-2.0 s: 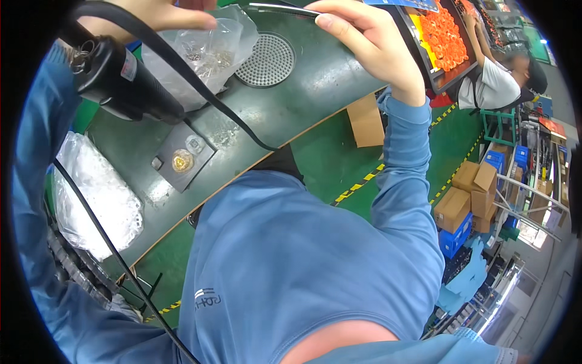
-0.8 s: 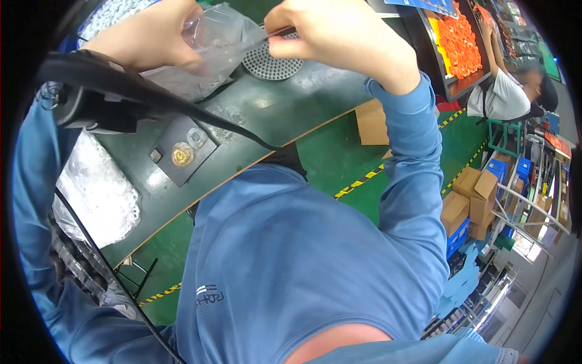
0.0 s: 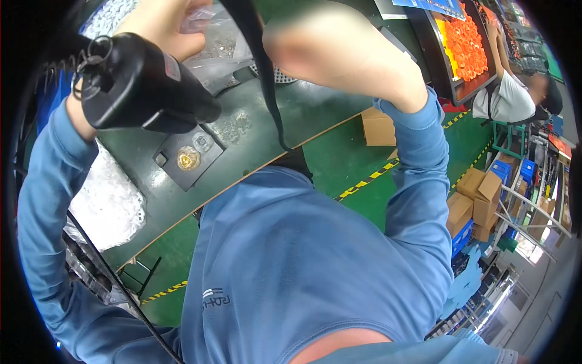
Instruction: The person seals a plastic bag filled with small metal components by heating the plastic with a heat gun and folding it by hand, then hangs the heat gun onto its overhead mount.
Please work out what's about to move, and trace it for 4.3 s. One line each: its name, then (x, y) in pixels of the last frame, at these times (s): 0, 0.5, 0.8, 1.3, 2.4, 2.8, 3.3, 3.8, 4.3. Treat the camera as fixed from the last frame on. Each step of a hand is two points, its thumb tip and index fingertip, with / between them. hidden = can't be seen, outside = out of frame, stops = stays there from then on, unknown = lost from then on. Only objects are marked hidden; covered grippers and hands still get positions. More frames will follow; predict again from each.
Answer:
clear plastic bag of small screws: (216, 47) (215, 51) (213, 44) (214, 21) (218, 37) (217, 41) (206, 61) (212, 62) (219, 56)
metal tweezers: (265, 36) (263, 40) (259, 42) hidden (304, 35) (269, 43) (236, 53) (283, 59) (289, 54)
left hand: (188, 33)/(193, 16) (196, 27)/(196, 18) (200, 28)/(197, 19) (212, 14)/outside (183, 54)/(174, 43) (199, 39)/(191, 26) (164, 38)/(169, 33) (196, 22)/(189, 36) (204, 21)/(201, 22)
right hand: (284, 63)/(284, 51) (279, 48)/(302, 48) (277, 50)/(300, 50) (243, 61)/(244, 53) (327, 47)/(344, 50) (383, 22)/(377, 32) (269, 78)/(252, 83) (307, 85)/(307, 69) (309, 65)/(327, 62)

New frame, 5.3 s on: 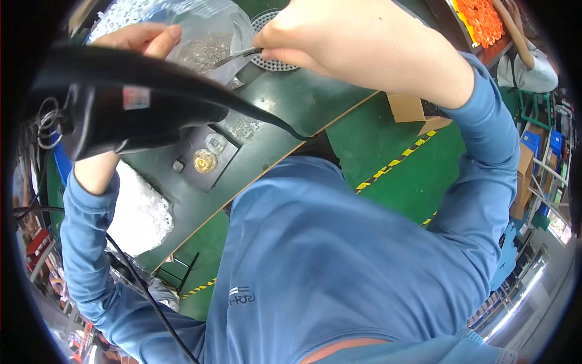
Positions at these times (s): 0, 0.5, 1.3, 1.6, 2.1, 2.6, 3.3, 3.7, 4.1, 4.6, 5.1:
clear plastic bag of small screws: (207, 47) (199, 53) (208, 36) (223, 49) (237, 43) (223, 61) (176, 91) (197, 75) (210, 63) (197, 72) (191, 77)
left hand: (175, 31)/(173, 31) (187, 38)/(184, 40) (193, 80)/(187, 46) (198, 85)/(206, 48) (160, 97)/(165, 57) (183, 82)/(201, 54) (138, 176)/(129, 166) (144, 81)/(152, 61) (178, 76)/(165, 58) (173, 81)/(149, 59) (196, 84)/(127, 89)
right hand: (297, 46)/(300, 38) (295, 37)/(294, 22) (289, 8)/outside (231, 44)/(217, 42) (235, 44)/(229, 48) (241, 67)/(222, 59) (282, 46)/outside (227, 61)/(208, 51) (238, 52)/(223, 34) (232, 42)/(219, 35) (210, 67)/(208, 51)

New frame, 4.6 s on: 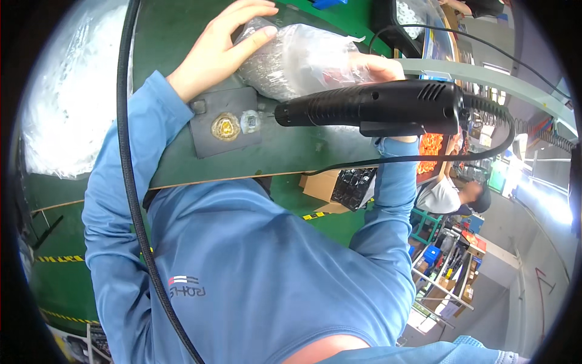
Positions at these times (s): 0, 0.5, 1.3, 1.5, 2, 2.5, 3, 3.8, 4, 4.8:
clear plastic bag of small screws: (296, 60) (317, 68) (339, 58) (336, 54) (280, 68) (318, 78) (311, 52) (328, 61) (301, 45) (293, 41)
left hand: (271, 39)/(282, 5) (333, 84)/(369, 53) (295, 95)/(316, 30) (336, 70)/(352, 7) (311, 36)/(326, 19) (351, 12)/outside outside outside outside outside
right hand: (349, 82)/(336, 62) (310, 70)/(313, 57) (416, 57)/(405, 44) (427, 54)/(417, 45) (342, 50)/(343, 37) (369, 64)/(377, 44) (340, 40)/(348, 33) (390, 69)/(385, 47) (359, 93)/(401, 52) (340, 34)/(346, 31)

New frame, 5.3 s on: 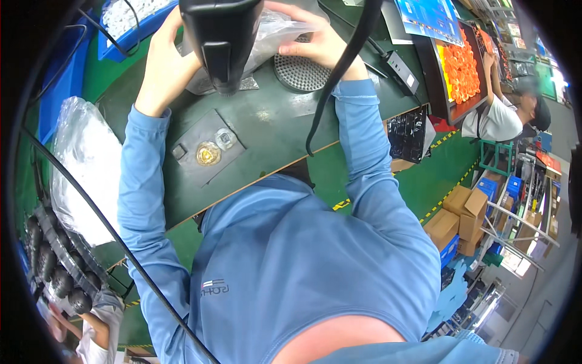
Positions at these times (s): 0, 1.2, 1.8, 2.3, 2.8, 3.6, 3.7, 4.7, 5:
clear plastic bag of small screws: (259, 47) (204, 39) (228, 67) (241, 41) (239, 36) (238, 49) (239, 49) (227, 57) (241, 63)
left hand: (218, 27)/(217, 6) (185, 8)/outside (237, 15)/(239, 12) (258, 1)/(258, 1) outside (264, 11)/(261, 3) (264, 10)/(262, 3) (261, 16)/(250, 24) (260, 34)/(252, 35)
right hand: (278, 45)/(272, 8) outside outside outside outside (274, 3)/outside (271, 3)/outside (261, 22)/(262, 5) (265, 18)/(268, 4)

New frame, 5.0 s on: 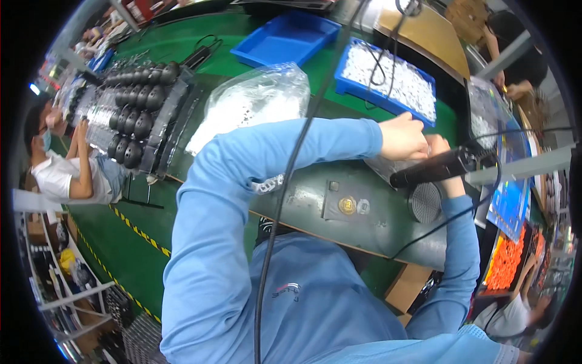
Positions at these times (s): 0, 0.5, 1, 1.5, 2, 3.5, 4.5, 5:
clear plastic bag of small screws: (389, 167) (393, 153) (412, 170) (376, 139) (400, 158) (445, 151) (471, 191) (434, 175)
left hand: (418, 162)/(412, 158) (413, 140)/(411, 139) (392, 137)/(401, 130) (393, 113)/(370, 112) (437, 130)/(427, 137) (407, 104)/(443, 119) (437, 110)/(439, 120) (419, 94)/(419, 96)
right hand: (418, 150)/(424, 142) (417, 147)/(416, 135) (419, 179)/(419, 172) (397, 140)/(397, 134) (417, 180)/(418, 142) (511, 148)/(518, 135) (519, 127)/(516, 120) (485, 138)/(481, 135)

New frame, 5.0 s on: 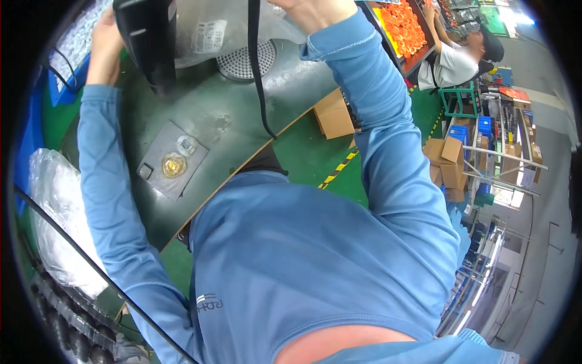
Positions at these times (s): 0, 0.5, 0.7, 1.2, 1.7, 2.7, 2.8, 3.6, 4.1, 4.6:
clear plastic bag of small screws: (218, 29) (205, 39) (198, 48) (174, 46) (164, 69) (194, 83) (193, 83) (188, 69) (169, 77) (129, 91)
left hand: outside (145, 15)/(158, 9) (133, 32)/outside (115, 46)/(140, 36) (117, 40)/(138, 38) (153, 49)/(153, 35) (158, 49)/(151, 41) (162, 38)/(158, 38) (169, 27)/(169, 39) outside/(179, 17)
right hand: outside outside outside outside outside (163, 53)/(168, 55) (166, 55)/(167, 55) (195, 58)/(193, 38) (224, 33)/(204, 15) (206, 44)/(184, 34)

